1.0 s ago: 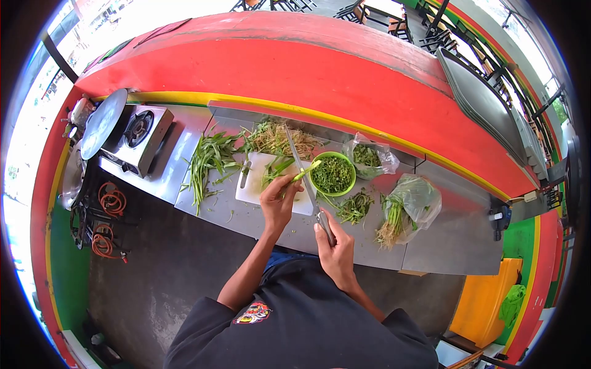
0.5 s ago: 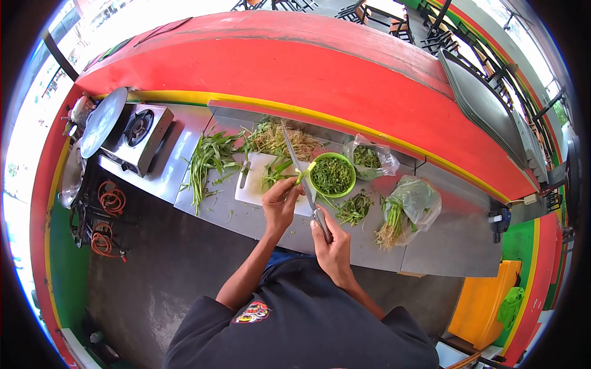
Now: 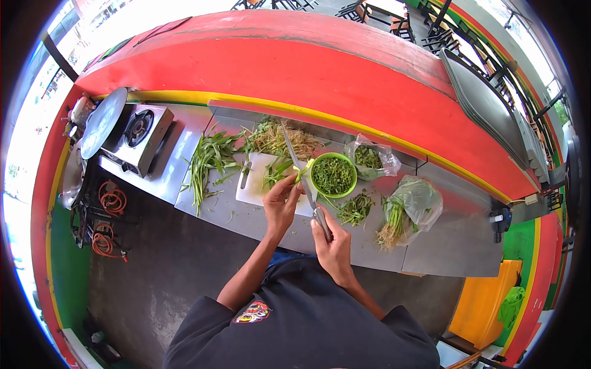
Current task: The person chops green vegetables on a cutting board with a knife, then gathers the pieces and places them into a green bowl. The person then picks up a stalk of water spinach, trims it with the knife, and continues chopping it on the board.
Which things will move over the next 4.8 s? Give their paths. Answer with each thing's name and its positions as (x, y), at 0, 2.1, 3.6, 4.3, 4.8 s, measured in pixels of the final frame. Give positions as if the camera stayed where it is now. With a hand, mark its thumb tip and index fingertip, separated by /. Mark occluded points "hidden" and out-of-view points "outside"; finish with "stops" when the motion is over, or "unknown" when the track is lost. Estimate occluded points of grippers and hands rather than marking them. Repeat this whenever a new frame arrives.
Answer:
left hand: (299, 182)/(297, 172) (299, 187)/(297, 176) (298, 186)/(293, 168) (299, 190)/(291, 167) (296, 202)/(290, 167)

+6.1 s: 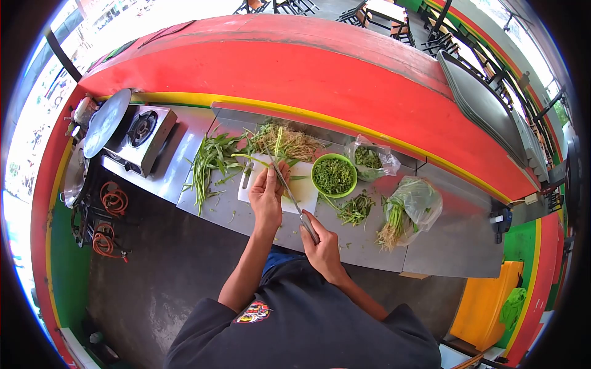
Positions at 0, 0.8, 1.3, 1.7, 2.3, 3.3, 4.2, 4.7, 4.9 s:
long kitchen knife: (293, 198) (291, 203) (289, 202) (289, 205) (291, 207) (318, 210) (288, 207) (278, 217) (285, 207)
water spinach stalk: (272, 167) (268, 167) (263, 165) (259, 165) (256, 164) (277, 197) (260, 179) (260, 166) (264, 173)
left hand: (270, 168)/(275, 160) (259, 164)/(265, 156) (256, 166)/(261, 159) (251, 164)/(257, 158) (247, 161)/(255, 154) (282, 195)/(281, 195) (268, 179)/(264, 181) (264, 168)/(261, 164) (269, 176)/(269, 167)
right hand: (302, 227)/(305, 211) (302, 233)/(306, 216) (302, 231)/(304, 214) (302, 234)/(305, 217) (305, 235)/(307, 219) (318, 228)/(322, 221) (282, 227)/(289, 223) (272, 230)/(272, 232) (278, 221)/(280, 222)

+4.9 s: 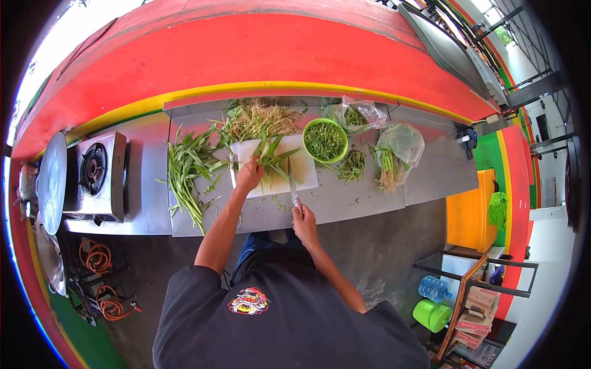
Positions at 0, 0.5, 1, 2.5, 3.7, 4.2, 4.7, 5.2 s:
long kitchen knife: (294, 189) (286, 206) (275, 185) (309, 194) (316, 194) (320, 190) (316, 193) (313, 191)
water spinach stalk: (253, 161) (257, 180) (256, 193) (280, 172) (282, 176) (288, 168) stops
small bunch of water spinach leaves: (272, 157) (272, 157) (256, 163) (247, 160) stops
left hand: (261, 163)/(256, 153) (262, 169)/(256, 166) (254, 179)/(248, 179) (279, 161)/(274, 159) (284, 158)/(281, 157) (295, 174)/(293, 170) (284, 172)/(292, 168) (285, 174)/(294, 168)
right hand: (294, 206)/(294, 206) (292, 223)/(291, 225) (280, 203)/(283, 194) (313, 214)/(316, 206) (324, 213)/(325, 198) (329, 209)/(330, 196) (325, 212)/(325, 198) (322, 211)/(322, 197)

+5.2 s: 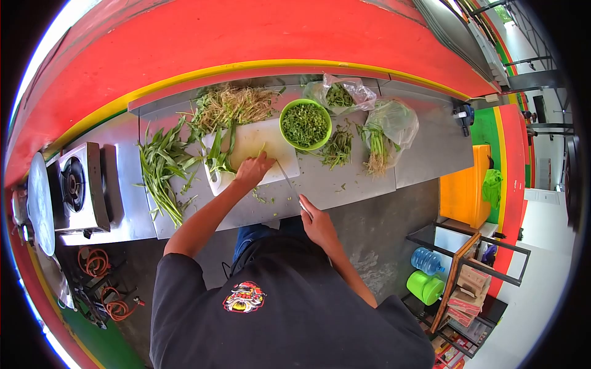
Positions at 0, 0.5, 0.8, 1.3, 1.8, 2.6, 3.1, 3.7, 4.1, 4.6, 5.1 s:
long kitchen knife: (292, 187) (287, 184) (289, 187) (285, 183) (288, 185) (284, 181) (283, 182) (282, 178) (279, 176) (280, 173) (278, 171)
right hand: (303, 209)/(302, 193) (292, 205)/(293, 189) (296, 210)/(297, 192) (290, 206)/(290, 189) (293, 207)/(293, 189) (288, 202)/(289, 184) (287, 201)/(289, 183) (284, 195)/(287, 177) (284, 197)/(286, 178) (283, 195)/(286, 175) (282, 193)/(285, 173)

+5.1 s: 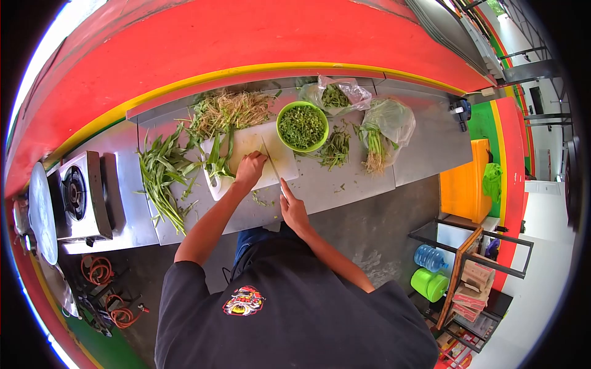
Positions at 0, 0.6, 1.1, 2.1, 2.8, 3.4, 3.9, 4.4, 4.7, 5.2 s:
right hand: (281, 195)/(284, 175) (281, 196)/(283, 176) (277, 187)/(280, 167) (278, 193)/(281, 174) (275, 189)/(278, 169) (274, 190)/(278, 170) (276, 189)/(279, 169) (273, 186)/(276, 166) (275, 194)/(278, 175) (274, 195)/(277, 174)

